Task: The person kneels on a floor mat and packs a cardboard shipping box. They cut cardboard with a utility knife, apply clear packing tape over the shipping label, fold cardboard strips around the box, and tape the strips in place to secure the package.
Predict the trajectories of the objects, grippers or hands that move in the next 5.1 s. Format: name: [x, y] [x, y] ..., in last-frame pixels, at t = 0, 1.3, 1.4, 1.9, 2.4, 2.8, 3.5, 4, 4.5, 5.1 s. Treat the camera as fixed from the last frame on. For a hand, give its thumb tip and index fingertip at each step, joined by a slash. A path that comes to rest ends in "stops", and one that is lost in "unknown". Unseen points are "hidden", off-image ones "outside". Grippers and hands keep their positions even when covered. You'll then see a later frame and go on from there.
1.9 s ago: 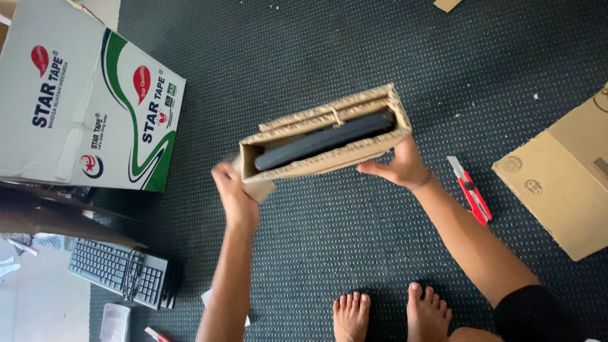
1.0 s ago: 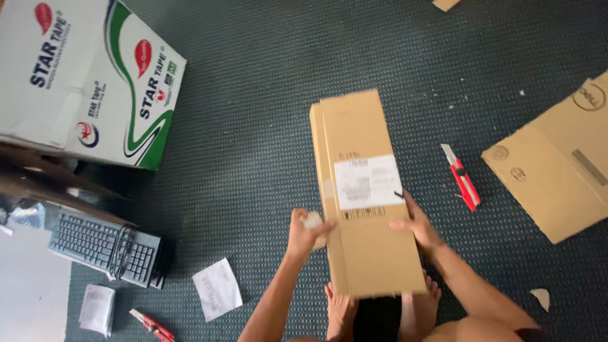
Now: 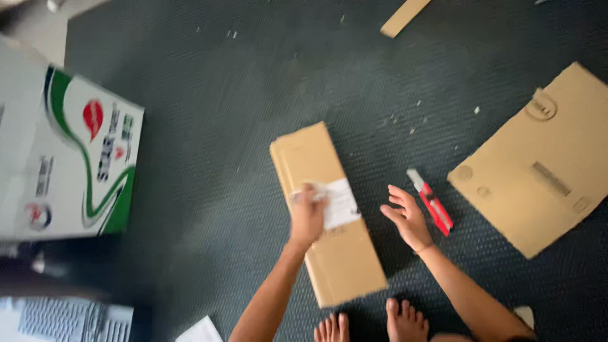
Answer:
roll of clear packing tape: [310, 197] [474, 115] stops
red utility knife with black knob: [430, 203] [430, 203] [430, 203] [430, 203] [430, 203] [430, 203] [409, 179] [417, 178] [376, 97] [372, 164]
long cardboard strip: [406, 16] [406, 16] [406, 16] [425, 8] [383, 77] [288, 114] [225, 175] [195, 214] [192, 215] [402, 189]
left hand: [323, 201]/[317, 196] [385, 163]/[371, 140] [386, 164]/[372, 140] [390, 163]/[376, 140] [362, 124]/[368, 121] [319, 158]/[321, 150] [226, 192]/[223, 169] [196, 235]/[193, 205] [190, 238]/[191, 227] [356, 224]/[346, 204]
right hand: [383, 209]/[391, 187] [444, 128]/[445, 124] [414, 110]/[425, 95] [384, 64]/[411, 45] [381, 183]/[384, 164] [398, 190]/[402, 182] [405, 188]/[397, 173] [409, 184]/[403, 172] [376, 111]/[375, 95] [370, 177]/[370, 165]

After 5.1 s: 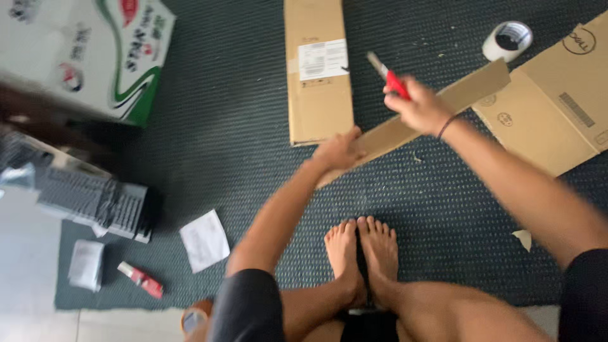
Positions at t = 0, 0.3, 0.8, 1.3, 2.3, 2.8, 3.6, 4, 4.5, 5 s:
red utility knife with black knob: [393, 82] [431, 159] [417, 185] [415, 175] [417, 171] [416, 172] [416, 176] [419, 197] [435, 195] [431, 125]
long cardboard strip: [418, 119] [444, 132] [449, 131] [449, 122] [449, 118] [451, 113] [445, 101] [446, 104] [459, 68] [422, 41]
left hand: [366, 154]/[359, 136] [387, 154]/[392, 142] [380, 175]/[385, 161] [385, 168]/[386, 158] [391, 167]/[389, 157] [394, 177]/[395, 163] [394, 175]/[397, 167] [393, 167]/[395, 163] [390, 160]/[388, 158] [387, 153]/[387, 151]
right hand: [389, 98]/[390, 90] [429, 152]/[425, 151] [408, 183]/[408, 180] [407, 175]/[414, 172] [409, 174]/[420, 172] [410, 177]/[424, 174] [411, 181]/[418, 180] [414, 198]/[423, 199] [420, 188]/[422, 192] [417, 119]/[427, 113]

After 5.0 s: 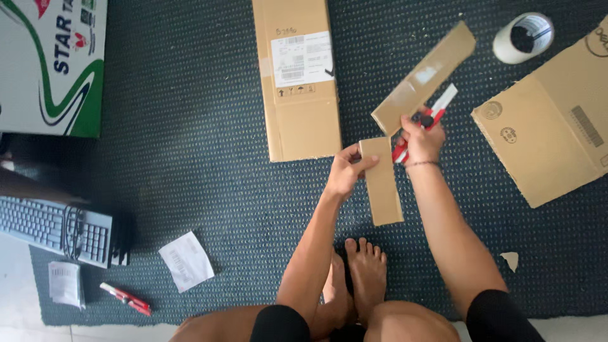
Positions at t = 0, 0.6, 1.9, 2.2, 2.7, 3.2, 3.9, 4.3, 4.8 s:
flat cardboard box with shipping label: [297, 68] [297, 68] [303, 52] [302, 121] [299, 69] [321, 84] [335, 119] [353, 169] [350, 195]
red utility knife with black knob: [425, 122] [384, 169] [405, 108] [462, 59] [391, 120] [403, 123] [511, 92] [532, 190] [534, 241]
long cardboard strip: [424, 78] [429, 53] stops
short cardboard piece: [381, 181] [361, 174] [377, 111] [402, 78] [353, 85] [312, 61] [333, 132] [357, 193] [359, 234]
left hand: [376, 159]/[376, 153] [353, 153]/[354, 154] [270, 145]/[271, 117] [218, 147]/[228, 119] [228, 95]/[231, 64] [257, 127]/[243, 93] [304, 186]/[246, 138] [291, 242]/[267, 180] [294, 287]/[267, 221]
right hand: [409, 114]/[421, 106] [366, 172]/[371, 159] [378, 116]/[386, 116] [410, 83]/[423, 76] [365, 103]/[358, 112] [385, 95]/[388, 102] [425, 114]/[456, 56] [457, 200]/[469, 162] [443, 267]/[470, 214]

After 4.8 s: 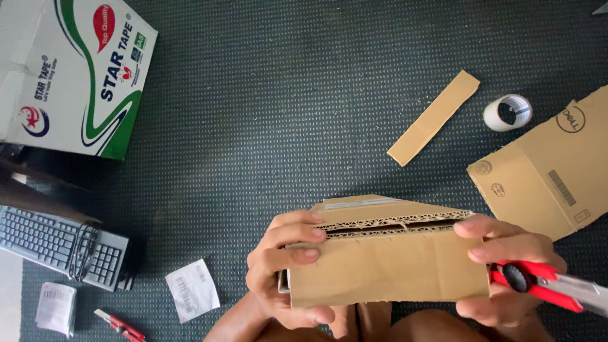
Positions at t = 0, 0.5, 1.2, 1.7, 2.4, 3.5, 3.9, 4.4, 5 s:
flat cardboard box with shipping label: [385, 233] [378, 235] [380, 224] [380, 228] [382, 227] [371, 204] [350, 186] [257, 127] [261, 164]
red utility knife with black knob: [537, 281] [534, 276] [555, 282] [554, 269] [531, 253] [492, 226] [549, 220] [455, 192] [391, 161]
short cardboard piece: [389, 268] [388, 268] [395, 279] [403, 275] [387, 262] [367, 217] [450, 215] [397, 193] [372, 196]
left hand: [331, 314]/[311, 252] [335, 309]/[313, 257] [350, 314]/[348, 266] [333, 270]/[314, 227] [322, 266]/[336, 263] [307, 251]/[331, 208] [323, 223]/[296, 177] [247, 162]/[237, 143] [292, 219]/[306, 207]
right hand: [461, 302]/[483, 256] [458, 296]/[481, 246] [478, 272]/[487, 257] [492, 266]/[501, 253] [460, 253]/[473, 247] [433, 223]/[437, 232] [523, 206]/[520, 213] [432, 179]/[434, 177] [378, 169]/[381, 167]

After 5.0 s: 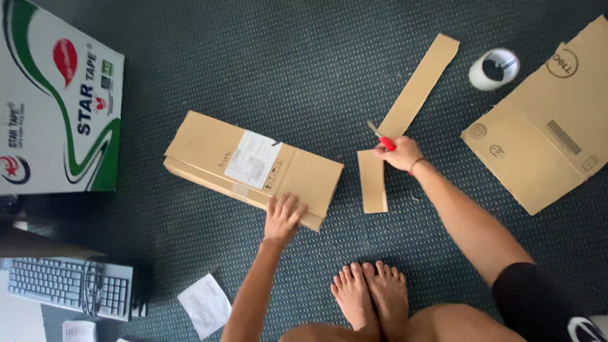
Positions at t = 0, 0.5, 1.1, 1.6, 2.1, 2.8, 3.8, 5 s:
red utility knife with black knob: [386, 142] [403, 178] [391, 174] [379, 163] [377, 164] hidden hidden [393, 172]
left hand: [296, 218]/[307, 204] [348, 217]/[354, 178] [371, 177]/[358, 147] [376, 192]/[361, 150] [379, 190]/[362, 150] [376, 189]/[365, 152] [380, 189]/[365, 151] [383, 190]/[367, 149]
right hand: [374, 152]/[376, 150] [401, 160]/[398, 160] [379, 159]/[385, 160] [373, 157]/[380, 157] [372, 159]/[381, 158] [375, 172]/[385, 162] [390, 195]/[403, 186] [377, 157]/[385, 155]

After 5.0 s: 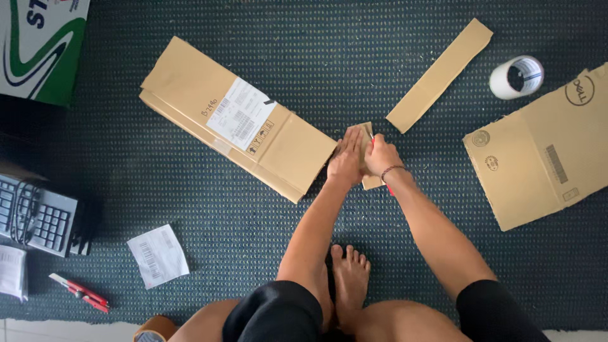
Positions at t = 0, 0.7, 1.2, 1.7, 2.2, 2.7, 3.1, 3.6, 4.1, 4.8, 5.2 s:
red utility knife with black knob: [379, 160] [381, 165] [393, 207] [400, 180] [408, 143] [418, 126] [417, 133] [397, 162] [408, 188] [386, 155] [386, 152]
short cardboard piece: [366, 156] [367, 158] [367, 159] [365, 152] [381, 131] [386, 132] [380, 134] [361, 119] [363, 140] [367, 134] [367, 133]
left hand: [364, 175]/[360, 130] [361, 177]/[359, 133] [362, 172]/[358, 133] [367, 164]/[357, 138] [368, 113]/[378, 116] [370, 113]/[378, 117] [361, 111]/[373, 116] [343, 98]/[357, 96] [361, 139]/[363, 133] [364, 131]/[365, 123] [366, 130]/[367, 125]
right hand: [368, 141]/[376, 141] [368, 149]/[377, 145] [383, 193]/[388, 191] [386, 163]/[390, 162] [391, 133]/[392, 136] [401, 112]/[402, 116] [398, 122]/[394, 125] [382, 150]/[378, 159] [402, 193]/[399, 175] [384, 164]/[383, 159] [380, 161]/[385, 155]

